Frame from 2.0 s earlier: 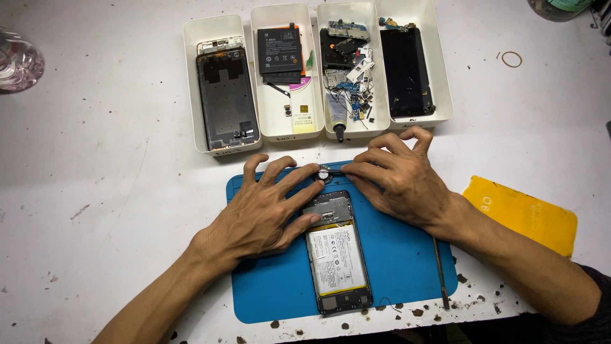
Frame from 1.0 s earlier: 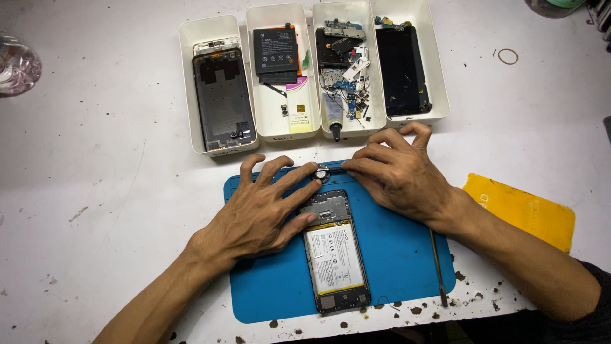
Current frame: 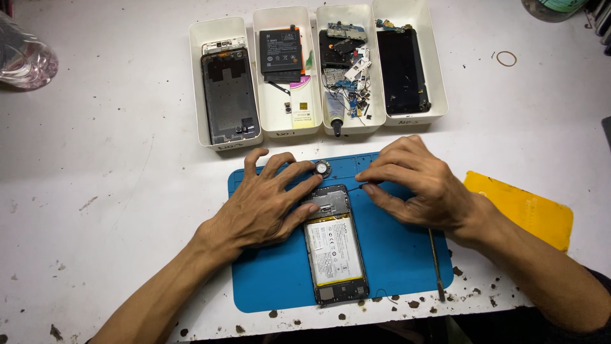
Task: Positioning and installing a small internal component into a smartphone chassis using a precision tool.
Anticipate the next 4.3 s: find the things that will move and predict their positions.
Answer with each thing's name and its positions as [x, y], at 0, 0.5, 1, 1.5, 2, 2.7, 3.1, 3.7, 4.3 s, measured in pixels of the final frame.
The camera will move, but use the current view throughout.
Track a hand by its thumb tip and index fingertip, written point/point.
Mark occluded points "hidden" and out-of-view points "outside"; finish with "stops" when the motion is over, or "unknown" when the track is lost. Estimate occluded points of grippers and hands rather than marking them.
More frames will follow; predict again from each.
small black precision screwdriver: [366, 183] [359, 181] [295, 156] [281, 166] [280, 165] [371, 172] [370, 168] stops
left hand: [316, 206]/[321, 178] [310, 197]/[317, 172] [240, 174]/[241, 169] [240, 178]/[241, 178] [242, 175]/[243, 173] [319, 226]/[319, 205] [314, 223]/[322, 206] [308, 217]/[315, 205] [310, 214]/[315, 204]
right hand: [367, 183]/[360, 183] [363, 183]/[350, 180] [294, 154]/[287, 153] [279, 165]/[270, 165] [285, 157]/[275, 155] [379, 168]/[370, 161] [378, 163]/[370, 157] [376, 164]/[369, 158] [372, 165]/[367, 159]

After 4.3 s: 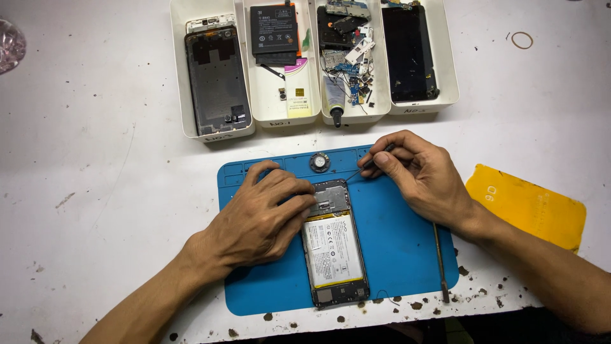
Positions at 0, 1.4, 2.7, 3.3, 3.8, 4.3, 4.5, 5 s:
small black precision screwdriver: [370, 162] [393, 149] [364, 157] [358, 167] [353, 170] stops
left hand: [308, 212]/[313, 201] [281, 170]/[278, 169] [277, 179]/[288, 177] [278, 182]/[291, 180] stops
right hand: [376, 158]/[370, 151] [401, 140]/[392, 129] [367, 146]/[355, 140] [358, 157]/[351, 152] [358, 160]/[351, 157] [356, 161]/[349, 158] [357, 158]/[348, 154] [354, 158]/[347, 153]

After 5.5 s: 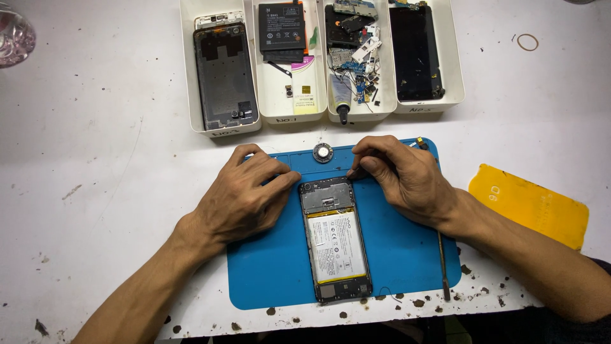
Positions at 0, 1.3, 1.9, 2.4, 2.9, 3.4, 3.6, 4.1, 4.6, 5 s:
right hand: [362, 156]/[352, 149] [356, 169]/[343, 152] [356, 167]/[344, 158] [359, 169]/[345, 158] stops

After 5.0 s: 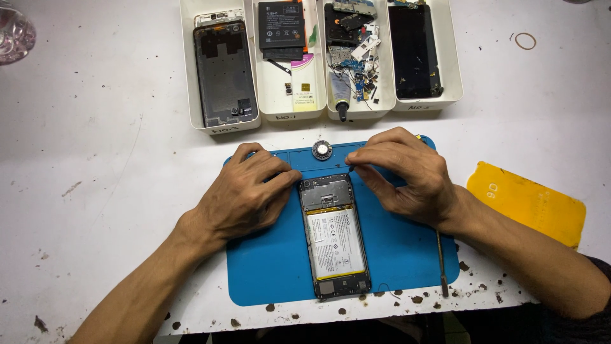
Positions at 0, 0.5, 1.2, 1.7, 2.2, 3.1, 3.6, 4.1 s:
opened smartphone with silver battery: [334, 236] [334, 236] [334, 236] [334, 236] [334, 236] [335, 236] [338, 239] [340, 248]
small black precision screwdriver: [352, 166] [351, 165] [351, 166] [352, 165] [351, 164] [375, 187] [377, 181] [388, 191]
left hand: [290, 180]/[299, 180] [290, 179]/[298, 180] [290, 179]/[298, 180] [290, 179]/[298, 180] [290, 179]/[298, 180] [311, 206]/[309, 180] [315, 206]/[313, 181] [318, 211]/[330, 187]
right hand: [357, 164]/[347, 156] [355, 164]/[346, 159] [355, 162]/[347, 155] [357, 160]/[347, 155] [352, 161]/[345, 157] [345, 207]/[343, 166] [348, 205]/[349, 172] [347, 205]/[346, 201]

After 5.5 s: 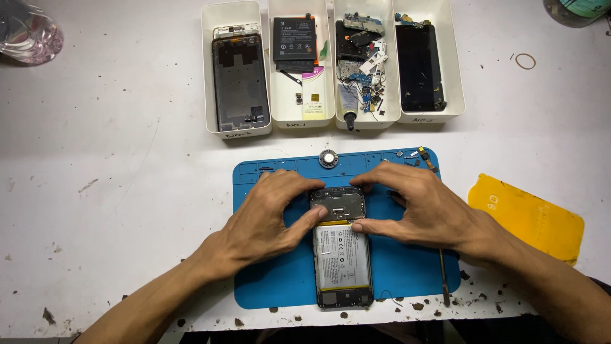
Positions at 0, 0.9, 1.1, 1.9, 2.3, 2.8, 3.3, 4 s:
small black precision screwdriver: [394, 195] [389, 191] [386, 190] [372, 166] [360, 167] stops
left hand: [323, 210]/[326, 185] [325, 220]/[318, 179] [327, 218]/[320, 182] [328, 205]/[334, 172] stops
right hand: [356, 220]/[350, 178] [352, 210]/[350, 179] [353, 210]/[351, 179] [367, 166]/[359, 156] [363, 169]/[356, 165] [370, 170]/[364, 165] stops

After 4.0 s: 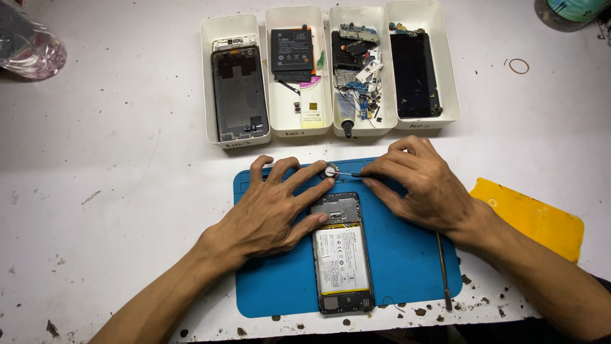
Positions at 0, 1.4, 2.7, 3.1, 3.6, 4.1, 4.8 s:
small black precision screwdriver: [362, 175] [366, 174] [357, 174] [385, 193] [386, 171] [304, 163] [304, 169]
left hand: [326, 216]/[331, 181] [328, 216]/[332, 183] [328, 216]/[332, 183] [328, 216]/[333, 182] [209, 128]/[208, 132] [212, 124]/[205, 147] [211, 123]/[207, 148]
right hand: [367, 177]/[362, 171] [372, 172]/[369, 169] [363, 176]/[359, 174] [393, 193]/[377, 196] [376, 183]/[373, 171] [302, 166]/[293, 162] [300, 171]/[286, 165]

